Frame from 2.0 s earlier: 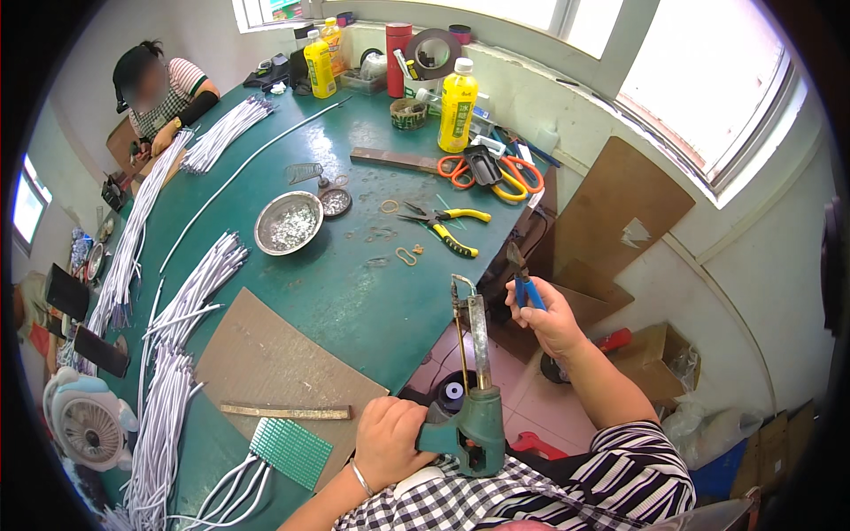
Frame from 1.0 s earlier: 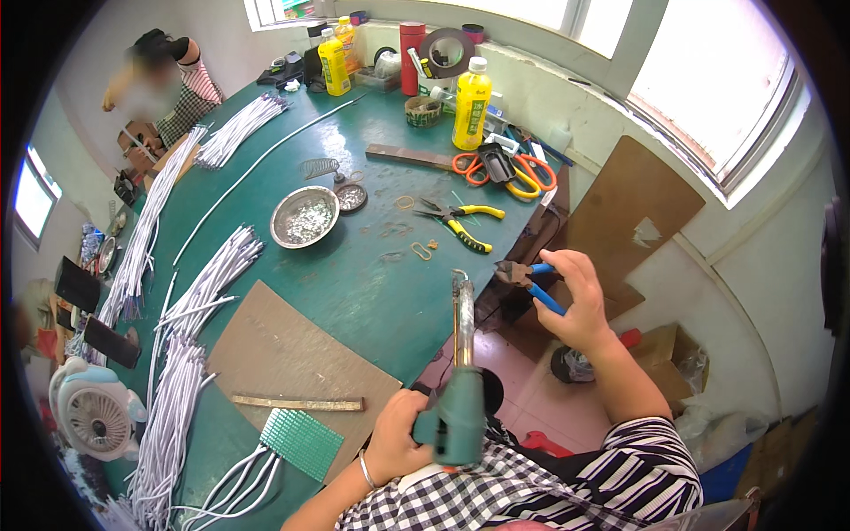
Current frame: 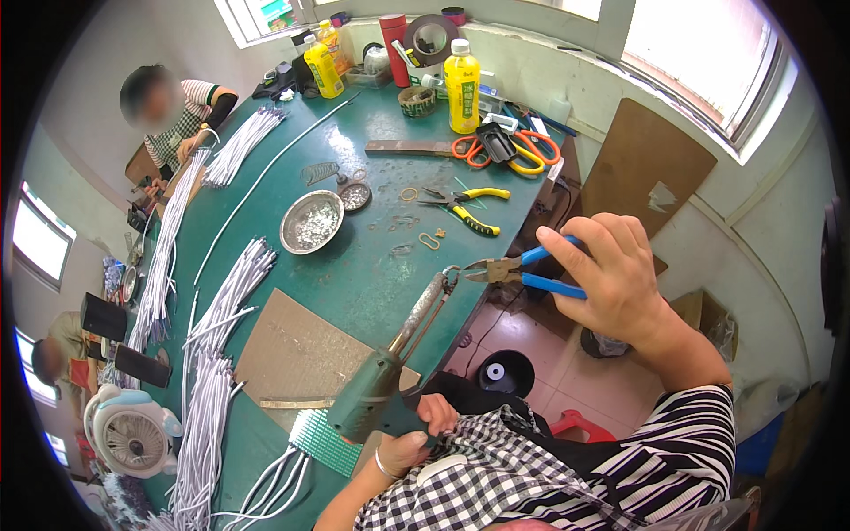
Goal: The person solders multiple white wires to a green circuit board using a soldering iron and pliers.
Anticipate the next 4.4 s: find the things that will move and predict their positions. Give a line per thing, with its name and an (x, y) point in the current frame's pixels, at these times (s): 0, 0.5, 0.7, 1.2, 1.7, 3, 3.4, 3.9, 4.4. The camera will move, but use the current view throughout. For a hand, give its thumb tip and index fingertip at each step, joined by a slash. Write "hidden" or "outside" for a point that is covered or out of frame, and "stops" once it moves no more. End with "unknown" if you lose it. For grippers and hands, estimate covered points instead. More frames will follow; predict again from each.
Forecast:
green soldering gun: (385, 362) (404, 381) (413, 391) (424, 400) (424, 390) (392, 385) (389, 385) (404, 393) (405, 393)
blue-handled cutting pliers: (526, 269) (533, 293) (526, 304) (523, 306) (522, 306) (510, 319) (509, 318) (512, 317) (515, 313)
left hand: (425, 439)/(428, 418) (441, 440)/(427, 418) (444, 441)/(428, 421) (444, 441)/(432, 424) (441, 434)/(431, 423) (437, 439)/(422, 418) (433, 439)/(422, 423) (436, 439)/(425, 419) (442, 439)/(426, 423)
right hand: (568, 285)/(551, 235) (555, 305)/(528, 293) (553, 310)/(526, 307) (548, 316)/(528, 321) (546, 316)/(536, 330) (541, 314)/(535, 347) (541, 314)/(535, 348) (545, 302)/(536, 342) (547, 335)/(528, 307)

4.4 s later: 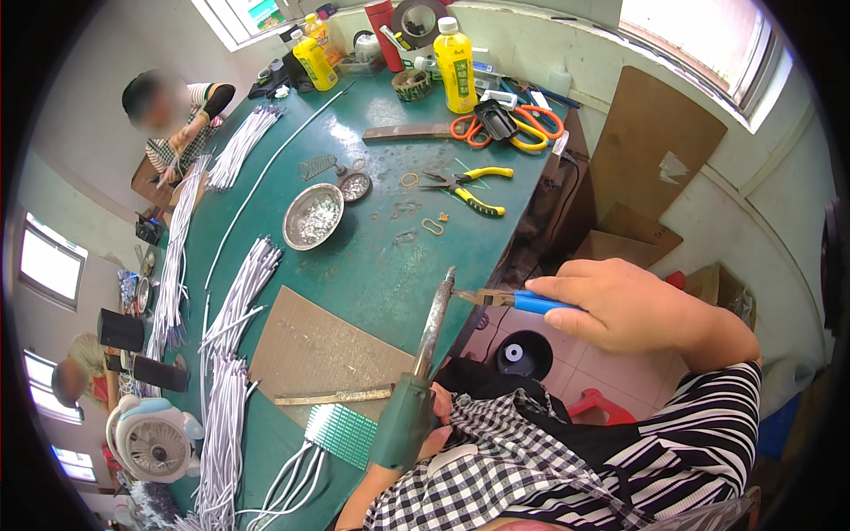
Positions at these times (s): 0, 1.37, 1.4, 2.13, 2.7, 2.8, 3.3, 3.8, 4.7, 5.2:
green soldering gun: (414, 385) (410, 390) (411, 390) (409, 382) (406, 379) (416, 382) (426, 383) (411, 378) (398, 377) (401, 372)
blue-handled cutting pliers: (518, 300) (517, 292) (517, 292) (518, 290) (518, 290) (519, 290) (520, 288) (520, 289) (515, 275) (509, 273)
right hand: (552, 323)/(532, 293) (550, 294)/(530, 298) (550, 294)/(530, 298) (549, 292)/(530, 297) (549, 293)/(530, 295) (550, 292)/(532, 295) (550, 290)/(532, 293) (551, 289)/(533, 292) (556, 286)/(543, 248) (550, 274)/(537, 250)

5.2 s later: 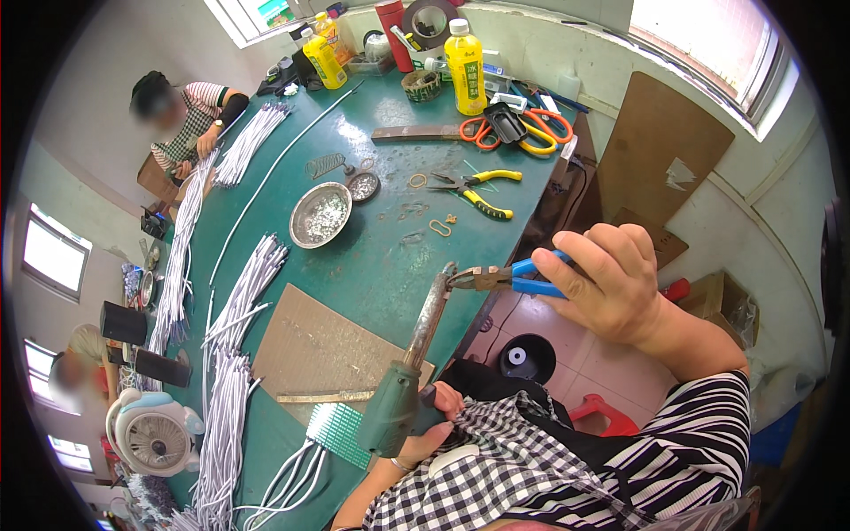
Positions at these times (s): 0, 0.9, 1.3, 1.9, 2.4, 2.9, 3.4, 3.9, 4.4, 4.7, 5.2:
green soldering gun: (405, 373) (408, 386) (411, 385) (410, 379) (362, 352) (389, 358) (392, 359) (410, 366) (387, 370) (387, 369) (394, 374)
blue-handled cutting pliers: (517, 276) (537, 252) (538, 250) (537, 242) (549, 229) (509, 272) (502, 270) (504, 277) (508, 277) (545, 247) (543, 261)
left hand: (452, 426)/(444, 410) (444, 445)/(445, 420) (447, 444)/(448, 422) (446, 441)/(447, 417) (399, 432)/(415, 410) (438, 425)/(435, 411) (443, 428)/(437, 406) (454, 428)/(440, 411) (439, 436)/(431, 414) (419, 442)/(428, 420) (419, 447)/(431, 425)
right hand: (557, 278)/(545, 254) (586, 253)/(542, 212) (579, 253)/(547, 213) (582, 244)/(543, 203) (575, 260)/(556, 222) (550, 283)/(525, 248) (555, 279)/(523, 248) (547, 293)/(522, 257) (553, 295)/(526, 248) (598, 261)/(555, 212) (590, 259)/(548, 223)

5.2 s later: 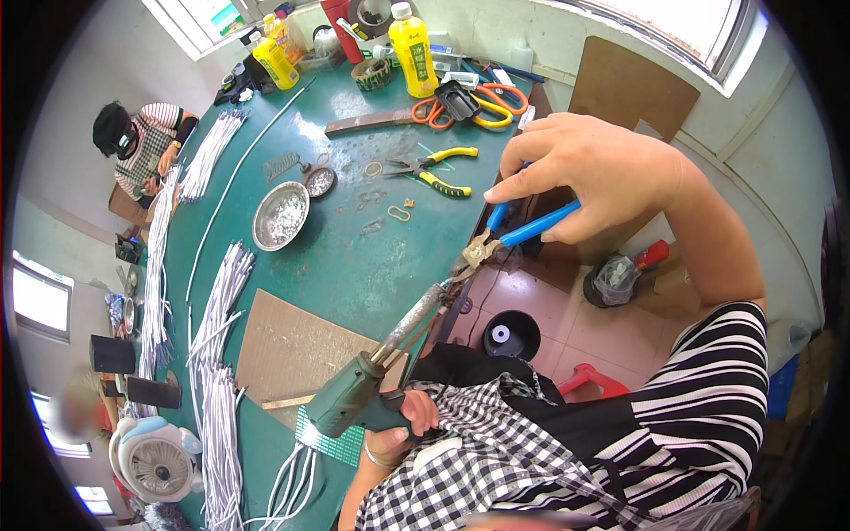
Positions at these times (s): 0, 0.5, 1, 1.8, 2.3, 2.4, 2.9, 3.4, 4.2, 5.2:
green soldering gun: (368, 366) (376, 367) (381, 369) (499, 355) (505, 367) (505, 367) (503, 383) stops
blue-handled cutting pliers: (501, 234) (505, 232) (504, 228) (527, 233) (511, 232) (509, 236) (504, 239) (508, 231) (509, 213) (508, 213)
left hand: (403, 438)/(411, 414) (407, 438)/(415, 415) (414, 433)/(415, 411) (479, 411)/(463, 374) (481, 415)/(462, 378) (482, 415)/(462, 380) (482, 421)/(469, 385) stops
right hand: (552, 226)/(502, 193) (552, 218)/(502, 194) (552, 214)/(505, 196) (546, 262)/(525, 222) (537, 251)/(515, 200) (538, 251)/(514, 202) (530, 248)/(503, 208) (537, 243)/(509, 200) (544, 198)/(509, 174) (544, 196)/(508, 184)

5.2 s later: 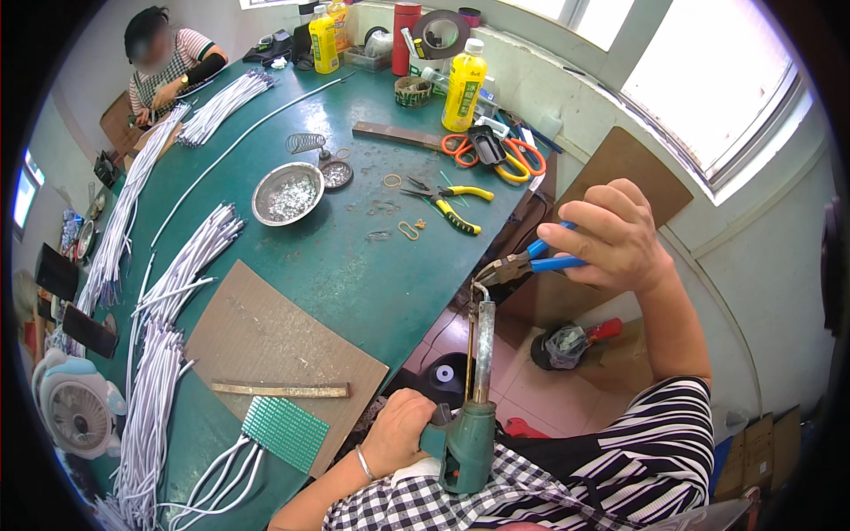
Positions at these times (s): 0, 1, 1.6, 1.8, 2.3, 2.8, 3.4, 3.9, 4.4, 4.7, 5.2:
green soldering gun: (478, 410) hidden (483, 398) (399, 346) (348, 341) stops
blue-handled cutting pliers: (534, 258) (533, 249) (558, 256) (550, 266) (543, 238) (540, 245) (537, 258) (524, 279) (522, 276) (521, 274) (526, 267)
right hand: (563, 252)/(547, 233) (563, 246)/(547, 222) (571, 268)/(573, 228) (567, 282)/(572, 230) (567, 268)/(572, 208) (567, 270)/(568, 217) (571, 280)/(562, 229) (561, 292)/(549, 255) (559, 288)/(548, 250) (557, 288)/(547, 251) (562, 280)/(550, 241)

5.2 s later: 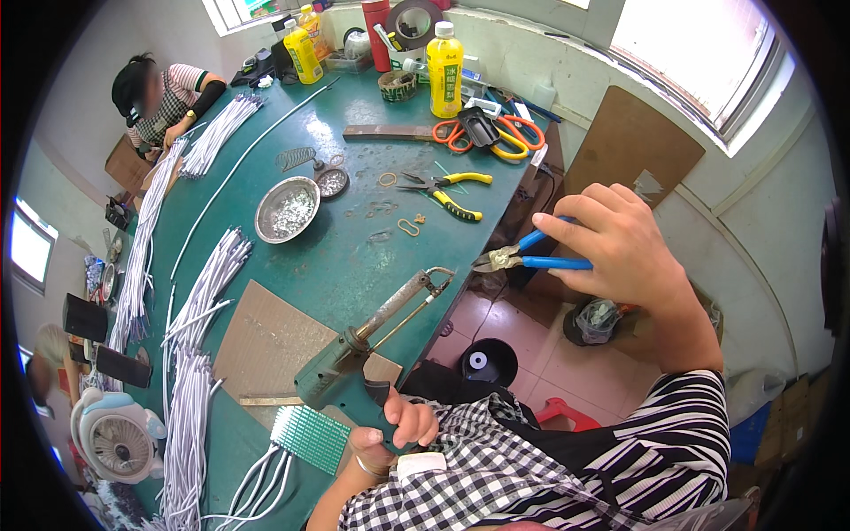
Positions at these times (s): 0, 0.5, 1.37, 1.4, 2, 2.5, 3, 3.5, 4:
green soldering gun: (352, 344) (365, 348) (390, 352) (391, 352) (404, 366) (385, 353) (398, 360) (344, 363) (340, 352)
blue-handled cutting pliers: (525, 252) (516, 252) (499, 264) (499, 264) (500, 278) (484, 269) (484, 269) (510, 247) (477, 255)
left hand: (373, 439)/(390, 421) (391, 442)/(404, 419) (426, 445)/(422, 417) (433, 445)/(425, 416) (443, 447)/(431, 421) (434, 440)/(422, 416) (443, 444)/(427, 418) (416, 444)/(400, 418) (391, 452)/(390, 422)
right hand: (566, 261)/(546, 222) (561, 264)/(541, 220) (548, 272)/(526, 232) (546, 274)/(525, 234) (536, 297)/(516, 256) (518, 290)/(505, 244) (527, 279)/(504, 246) (534, 280)/(524, 227) (530, 260)/(507, 222)

